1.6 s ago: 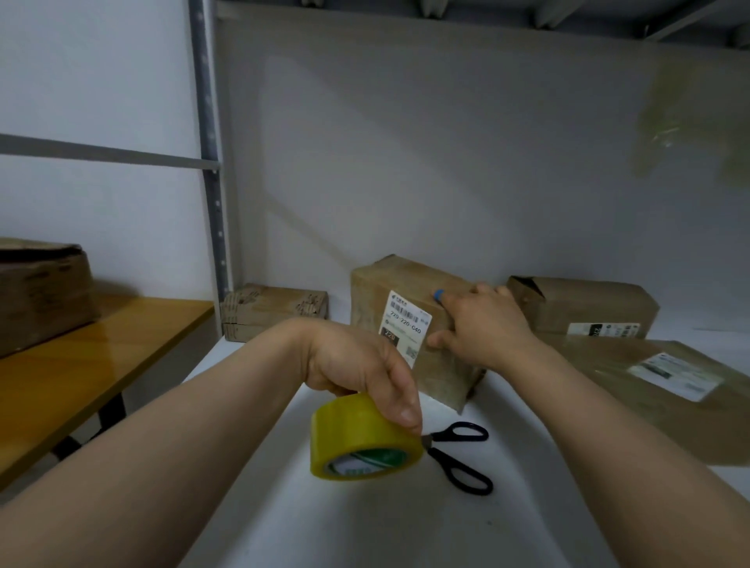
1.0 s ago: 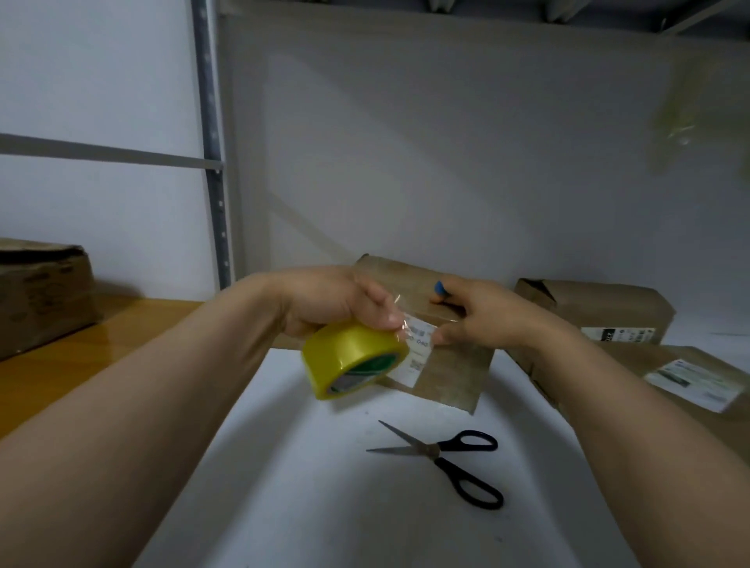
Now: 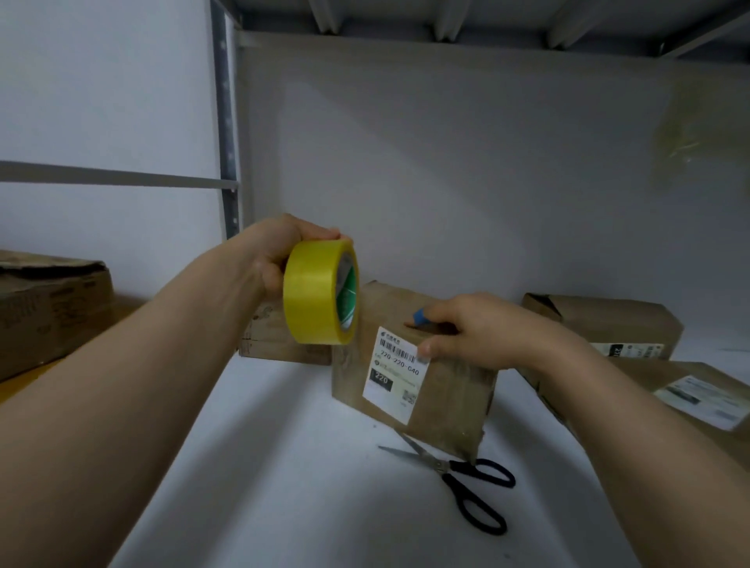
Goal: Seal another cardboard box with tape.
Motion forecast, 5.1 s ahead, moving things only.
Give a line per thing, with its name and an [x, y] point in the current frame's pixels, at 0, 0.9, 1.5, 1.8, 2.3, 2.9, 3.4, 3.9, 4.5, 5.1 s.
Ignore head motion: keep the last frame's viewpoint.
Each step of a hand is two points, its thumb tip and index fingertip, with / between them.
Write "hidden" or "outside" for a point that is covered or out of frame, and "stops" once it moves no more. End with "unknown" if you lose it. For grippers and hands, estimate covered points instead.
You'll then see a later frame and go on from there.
yellow packing tape roll: [321, 292] [453, 282] [446, 288] [446, 289] [444, 288] [441, 292] [466, 298] [442, 289] [496, 336] [515, 362]
cardboard box with white barcode label: [416, 370] [418, 363] [418, 365] [418, 367] [415, 369] [414, 373] [429, 378] [422, 373] [411, 368] [418, 373]
left hand: [343, 242]/[352, 250] [352, 259]/[351, 269] [340, 287]/[348, 289] [353, 301]/[354, 305] [328, 317]/[335, 326] [371, 264]/[360, 292] [400, 280]/[382, 312] [400, 321]/[413, 302] [390, 326]/[405, 304] [464, 344]/[458, 333]
right hand: [418, 345]/[415, 326] [435, 251]/[438, 231] [449, 290]/[464, 243] [450, 290]/[460, 241] [453, 290]/[463, 239] [437, 285]/[451, 243] [470, 270]/[462, 240] [450, 280]/[439, 272] [506, 277]/[481, 296] [531, 309]/[514, 335]

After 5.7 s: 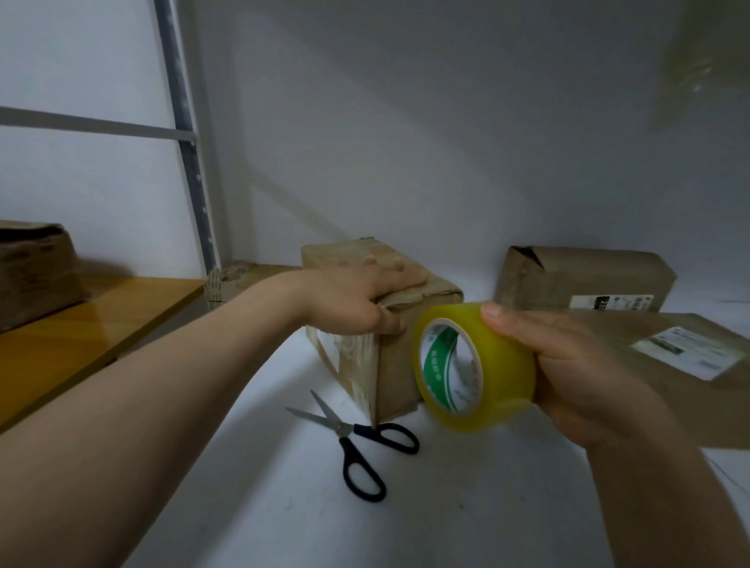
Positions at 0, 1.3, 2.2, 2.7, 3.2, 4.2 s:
yellow packing tape roll: [473, 365] [448, 185] [468, 194] [495, 203] [513, 278] [485, 375]
cardboard box with white barcode label: [377, 331] [438, 342] [430, 350] [429, 340] [419, 337] [420, 334]
left hand: [406, 322]/[429, 265] [466, 265]/[447, 220] [452, 275]/[460, 217] [462, 310]/[436, 207] [460, 304]/[449, 243] [445, 287]/[470, 244]
right hand: [484, 316]/[459, 338] [436, 144]/[441, 164] [483, 130]/[457, 161] [515, 96]/[470, 151] [550, 199]/[496, 221] [498, 341]/[462, 362]

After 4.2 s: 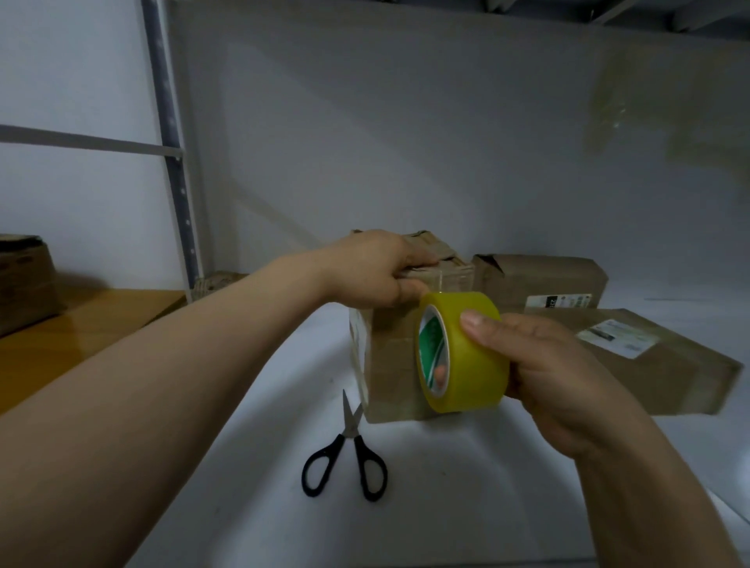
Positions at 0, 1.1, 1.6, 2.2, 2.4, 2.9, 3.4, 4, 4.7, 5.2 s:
yellow packing tape roll: [462, 351] [461, 352] [460, 356] [449, 340] [449, 318] [456, 247] [412, 225] [398, 244] [485, 340] [466, 391]
cardboard box with white barcode label: [404, 328] [411, 324] [413, 323] [393, 320] [396, 327] [412, 323] [404, 346] [391, 360] [388, 355] [392, 348]
left hand: [425, 286]/[443, 251] [467, 274]/[456, 236] [461, 277]/[461, 248] [442, 265]/[432, 248] [443, 252]/[435, 243] [411, 222]/[417, 233] [369, 230]/[369, 244] [387, 305]/[358, 258] [391, 295]/[382, 258] [389, 294]/[416, 287]
right hand: [471, 322]/[443, 344] [453, 338]/[434, 357] [454, 343]/[435, 360] [447, 326]/[426, 343] [441, 328]/[426, 314] [458, 226]/[443, 234] [424, 193]/[413, 215] [395, 201]/[396, 224] [488, 267]/[466, 294] [474, 324]/[460, 342]

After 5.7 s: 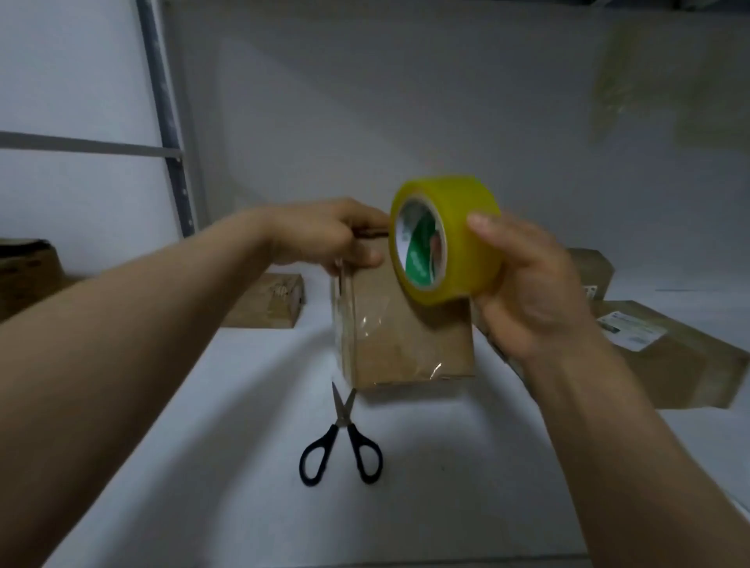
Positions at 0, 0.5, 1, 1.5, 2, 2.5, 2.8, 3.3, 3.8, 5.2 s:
yellow packing tape roll: [444, 240] [432, 181] [450, 222] [443, 312] [421, 291] [393, 294] [394, 293] [392, 289] [389, 291] [377, 315]
cardboard box with white barcode label: [402, 314] [417, 287] [404, 295] [399, 286] [391, 289] [391, 272] stops
black-handled scissors: [342, 432] [342, 432] [342, 432] [342, 432] [342, 432] [342, 432] [338, 429] [436, 425] [397, 187] [454, 278]
left hand: [380, 255]/[406, 247] [433, 282]/[446, 194] [421, 283]/[390, 189] [410, 266]/[423, 208] [387, 248]/[372, 209] [413, 242]/[369, 241] [414, 248]/[415, 259] [410, 251]/[410, 256] [408, 253]/[412, 252] [407, 271]/[398, 277]
right hand: [451, 227]/[446, 225] [440, 139]/[420, 171] [444, 162]/[430, 182] [442, 272]/[430, 282] [421, 251]/[413, 267] [441, 304]/[432, 321] [314, 440]/[346, 429] [465, 429]/[449, 425] [416, 218]/[401, 185] [456, 287]/[457, 295]

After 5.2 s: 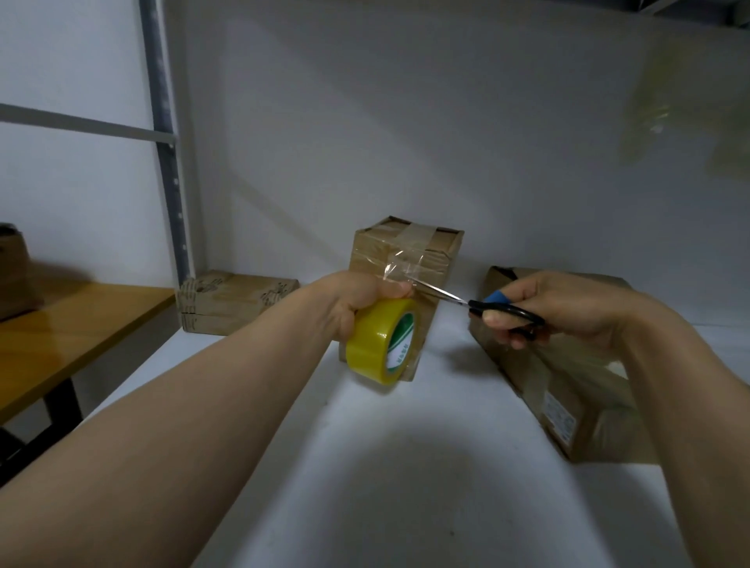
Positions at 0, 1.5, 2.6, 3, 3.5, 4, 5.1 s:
yellow packing tape roll: [382, 340] [371, 338] [363, 338] [340, 361] [271, 352] [242, 351] [280, 307]
black-handled scissors: [475, 306] [444, 298] [433, 303] [423, 324] [324, 390] [277, 413] [285, 425]
left hand: [421, 293]/[408, 297] [408, 296]/[406, 292] [401, 303]/[397, 293] [382, 325]/[377, 326] [303, 312]/[307, 312] [278, 305]/[279, 303] [284, 332]/[259, 214]
right hand: [482, 321]/[477, 326] [456, 315]/[444, 314] [433, 323]/[435, 326] [421, 341]/[421, 342] [326, 417]/[348, 393] [273, 451]/[293, 426] [284, 294]/[292, 292]

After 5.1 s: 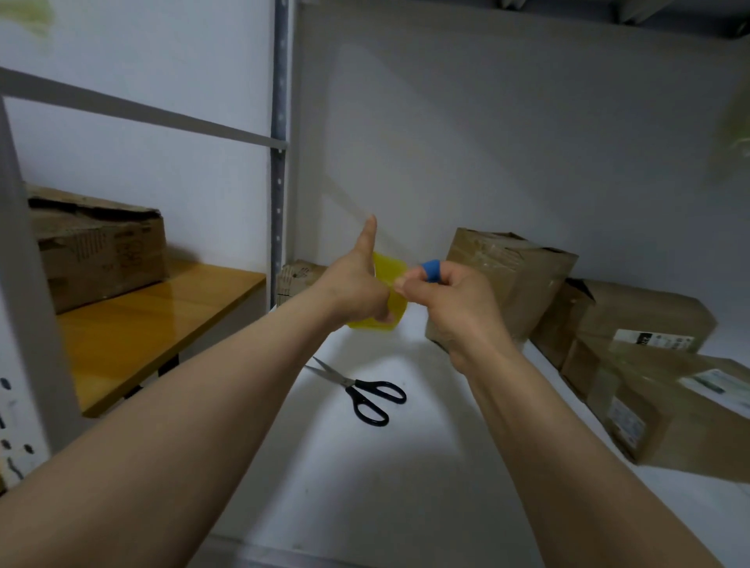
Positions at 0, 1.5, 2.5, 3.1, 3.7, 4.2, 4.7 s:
yellow packing tape roll: [387, 293] [343, 334] stops
cardboard box with white barcode label: [504, 290] [501, 282] [489, 320] [498, 308] [500, 308] [492, 312] [504, 311]
left hand: [386, 315]/[371, 214] [477, 224]/[462, 250] [392, 279]/[395, 295] [438, 314]/[433, 282] [456, 307]/[429, 271] [435, 290]/[406, 272] [461, 322]/[445, 286]
right hand: [396, 282]/[405, 281] [471, 270]/[473, 241] [553, 279]/[542, 298] [551, 298]/[539, 300] [572, 273]/[575, 292] [506, 332]/[548, 294] [520, 355]/[561, 336]

